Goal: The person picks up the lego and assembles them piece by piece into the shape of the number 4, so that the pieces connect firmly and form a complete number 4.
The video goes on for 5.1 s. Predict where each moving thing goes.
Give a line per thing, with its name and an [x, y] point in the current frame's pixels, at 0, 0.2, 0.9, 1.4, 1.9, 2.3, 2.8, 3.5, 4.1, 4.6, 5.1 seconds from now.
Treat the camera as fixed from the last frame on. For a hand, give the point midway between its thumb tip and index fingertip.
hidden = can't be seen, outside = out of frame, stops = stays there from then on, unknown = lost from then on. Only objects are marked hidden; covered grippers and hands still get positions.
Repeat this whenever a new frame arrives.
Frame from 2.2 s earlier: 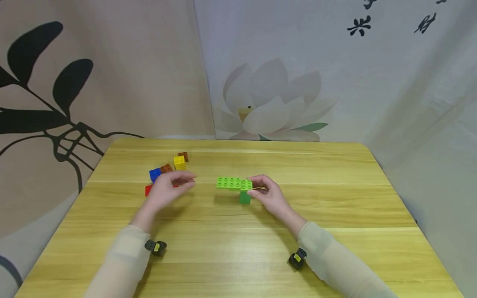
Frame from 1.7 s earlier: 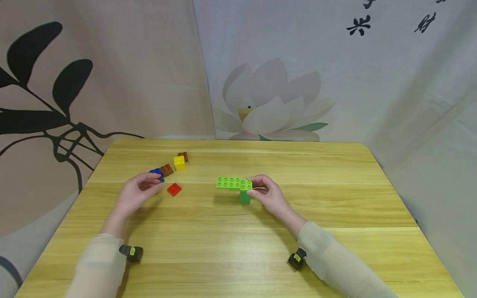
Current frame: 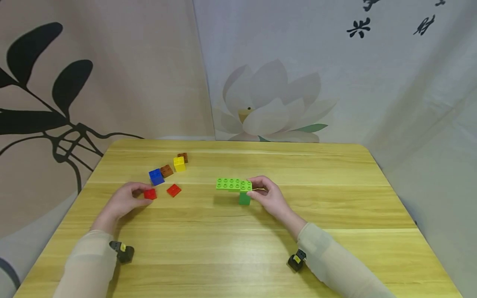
flat red square lego brick: [150, 194] [150, 194] [184, 193] [209, 192] [220, 191] [223, 191] stops
left hand: [149, 195] [150, 195] [181, 194] [205, 193] [216, 189] [218, 188] stops
right hand: [243, 187] [243, 187] [243, 187] [243, 187] [243, 186] [243, 186] [243, 186] [244, 186] [242, 186] [234, 181] [230, 182]

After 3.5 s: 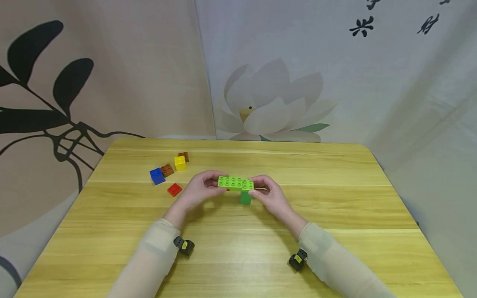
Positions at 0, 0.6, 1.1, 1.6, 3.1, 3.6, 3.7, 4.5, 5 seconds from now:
right hand: [245, 186] [243, 185] [235, 181] [231, 182] [235, 183] [242, 184] stops

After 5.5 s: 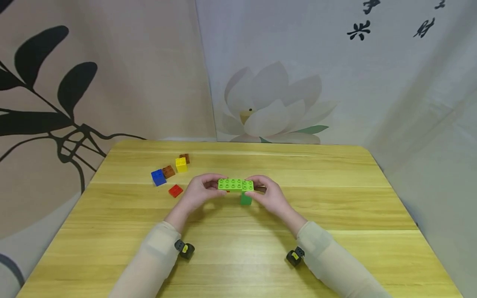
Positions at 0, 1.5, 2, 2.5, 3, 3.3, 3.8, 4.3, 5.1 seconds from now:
flat red square lego brick: [176, 191] [176, 191] [176, 191] [176, 190] [176, 191] [177, 191] [181, 188] [197, 176] [240, 175]
left hand: [222, 185] [175, 183] [176, 187] [176, 189] [175, 189] [174, 191] [177, 187] [193, 176] [236, 175]

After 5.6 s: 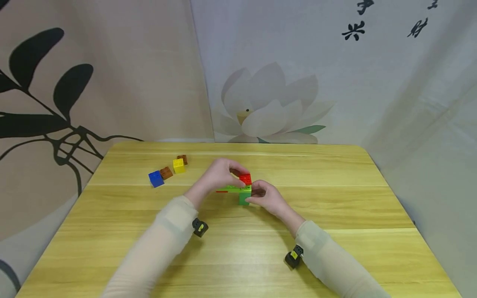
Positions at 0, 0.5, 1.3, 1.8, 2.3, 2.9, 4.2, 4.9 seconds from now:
left hand: [243, 179] [243, 183] [243, 184] [243, 184] [243, 185] [243, 186] [233, 174] [187, 169]

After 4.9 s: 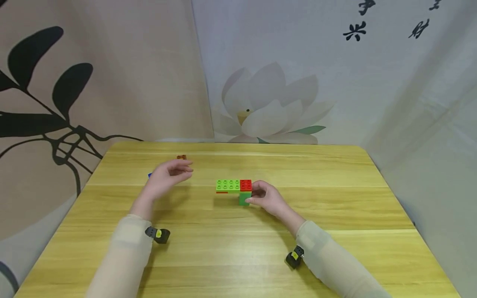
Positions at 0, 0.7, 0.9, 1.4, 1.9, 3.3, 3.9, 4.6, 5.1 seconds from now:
blue lego brick: [150, 175] [150, 175] [150, 175] [150, 175] [155, 179] [174, 179] [207, 169] [242, 173] [247, 178]
left hand: [188, 169] [149, 164] [146, 166] [149, 175] [151, 178] [167, 177] [201, 167] [236, 171] [242, 175]

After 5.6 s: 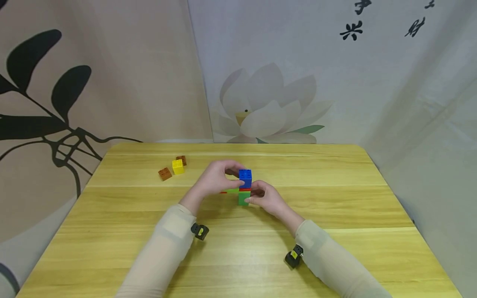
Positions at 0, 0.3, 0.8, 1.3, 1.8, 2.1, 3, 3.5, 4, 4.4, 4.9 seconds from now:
left hand: [241, 177] [240, 177] [240, 179] [241, 180] [241, 180] [241, 180] [238, 177] [196, 161] [176, 159] [174, 162] [174, 167]

